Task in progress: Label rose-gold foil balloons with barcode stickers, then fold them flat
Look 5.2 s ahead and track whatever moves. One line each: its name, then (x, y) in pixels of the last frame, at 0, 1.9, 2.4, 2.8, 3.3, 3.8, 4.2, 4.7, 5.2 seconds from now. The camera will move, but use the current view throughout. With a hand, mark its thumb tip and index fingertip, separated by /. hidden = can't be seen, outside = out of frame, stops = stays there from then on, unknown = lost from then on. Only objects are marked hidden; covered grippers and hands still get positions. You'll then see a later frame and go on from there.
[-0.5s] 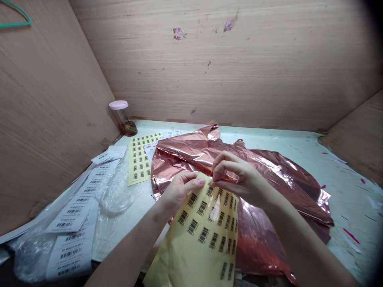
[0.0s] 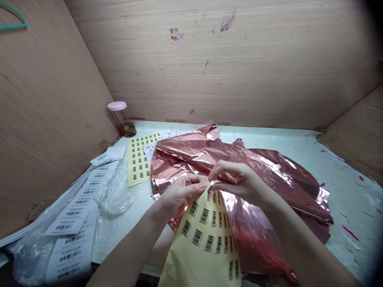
yellow barcode sticker sheet: (202, 243) (101, 225) (138, 228) (168, 231) (205, 234) (192, 236) (198, 241) (197, 244) (194, 247)
rose-gold foil balloon: (257, 225) (257, 225) (257, 225) (240, 211) (234, 167) (242, 167) stops
left hand: (209, 186)/(208, 189) (162, 149)/(167, 147) unknown
right hand: (212, 186)/(210, 182) (219, 240)/(212, 233) (232, 279)/(211, 259) (233, 233)/(233, 228) (247, 141)/(254, 149) (209, 194)/(210, 184) (214, 190)/(210, 187) (216, 191)/(216, 193) (218, 194)/(218, 197)

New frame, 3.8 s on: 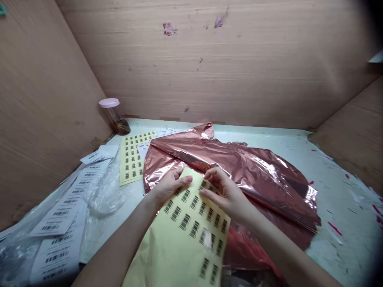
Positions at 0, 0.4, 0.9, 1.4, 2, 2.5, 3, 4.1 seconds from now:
yellow barcode sticker sheet: (181, 235) (186, 240) (185, 243) (181, 246) (180, 246) (182, 247) (184, 248) (188, 252)
left hand: (195, 178)/(193, 176) (198, 189)/(196, 183) (200, 191)/(199, 184) (200, 195)/(201, 184) (201, 196)/(201, 189) (203, 198)/(201, 194) (203, 203)/(203, 195) (206, 203)/(204, 200)
right hand: (199, 193)/(201, 182) (204, 189)/(200, 186) (205, 190)/(205, 192) (208, 193)/(207, 196) (209, 197)/(210, 197) (211, 199)/(212, 202) (210, 199)/(211, 203) (207, 207)/(203, 204)

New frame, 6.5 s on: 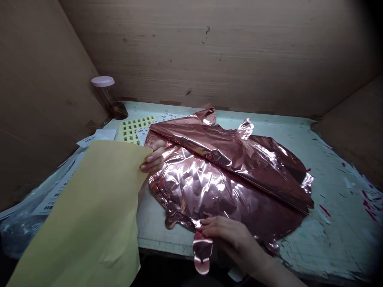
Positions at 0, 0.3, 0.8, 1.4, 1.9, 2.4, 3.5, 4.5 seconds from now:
yellow barcode sticker sheet: (117, 229) (125, 240) (128, 238) (156, 239) (145, 223) (150, 230) (160, 227) (181, 225)
rose-gold foil balloon: (218, 193) (218, 188) (220, 184) (221, 181) (220, 168) (226, 170) (225, 149) (238, 147)
right hand: (211, 239)/(201, 235) (207, 226)/(207, 228) (215, 216)/(224, 209) (215, 210)/(226, 203) (211, 193)/(229, 185) (220, 187)/(237, 189) (237, 117)/(238, 121) (204, 186)/(197, 176)

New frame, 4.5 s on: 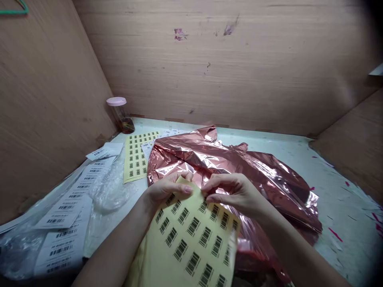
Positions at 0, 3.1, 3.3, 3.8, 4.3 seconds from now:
yellow barcode sticker sheet: (186, 243) hidden (191, 235) (188, 247) (184, 249)
rose-gold foil balloon: (251, 235) (227, 180) (227, 163) (240, 171) (240, 171)
right hand: (208, 202)/(202, 192) (231, 169)/(231, 173) (241, 137)/(237, 140) (220, 228)/(217, 218) (216, 231)/(217, 224)

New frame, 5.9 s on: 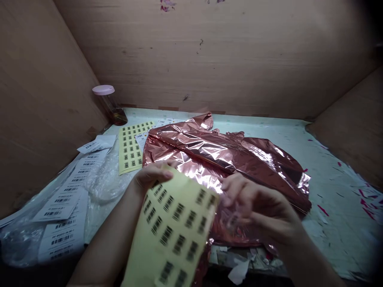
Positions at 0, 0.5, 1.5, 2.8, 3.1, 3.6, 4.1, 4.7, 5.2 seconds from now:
yellow barcode sticker sheet: (171, 231) (137, 224) (146, 226) (177, 237) (174, 225) (178, 220) (178, 224) (179, 225) (179, 227)
rose-gold foil balloon: (218, 183) (218, 183) (220, 197) (220, 173) (222, 149) (237, 154) stops
left hand: (172, 176)/(166, 171) (147, 156)/(144, 159) (146, 164)/(146, 162) (193, 209)/(215, 214) (187, 198)/(205, 200) (180, 168)/(191, 163) (185, 174)/(195, 170) (185, 175)/(197, 173) (186, 179)/(198, 175)
right hand: (232, 215)/(239, 216) (204, 221)/(204, 217) (210, 242)/(202, 242) (230, 179)/(235, 182) (240, 119)/(239, 121) (217, 195)/(218, 190) (219, 208)/(217, 203) (218, 208)/(219, 203) (218, 209)/(220, 207)

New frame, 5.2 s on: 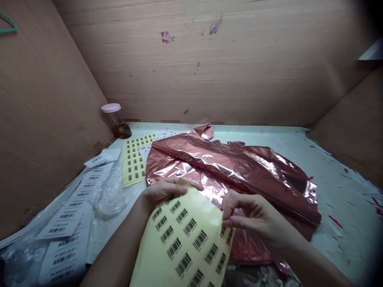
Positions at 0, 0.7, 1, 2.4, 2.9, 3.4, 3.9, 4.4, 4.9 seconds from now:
yellow barcode sticker sheet: (183, 243) (172, 245) (173, 246) (121, 227) (120, 233) (149, 226) (175, 221) (179, 228) (181, 238)
rose-gold foil balloon: (236, 167) (236, 167) (236, 167) (236, 167) (236, 167) (222, 194) (220, 154) hidden hidden
rose-gold foil balloon: (245, 243) (245, 243) (245, 243) (245, 243) (245, 243) (203, 240) (220, 156) (225, 161) (225, 161)
left hand: (189, 192)/(200, 187) (179, 184)/(189, 181) (180, 185)/(190, 182) (134, 155)/(138, 159) (150, 154)/(141, 159) unknown
right hand: (221, 222)/(224, 220) (220, 193)/(208, 193) (212, 210)/(207, 199) (210, 231)/(211, 235) (216, 241)/(204, 224) (217, 244)/(219, 251) (236, 130)/(236, 135) (213, 202)/(215, 200) (229, 211)/(224, 203)

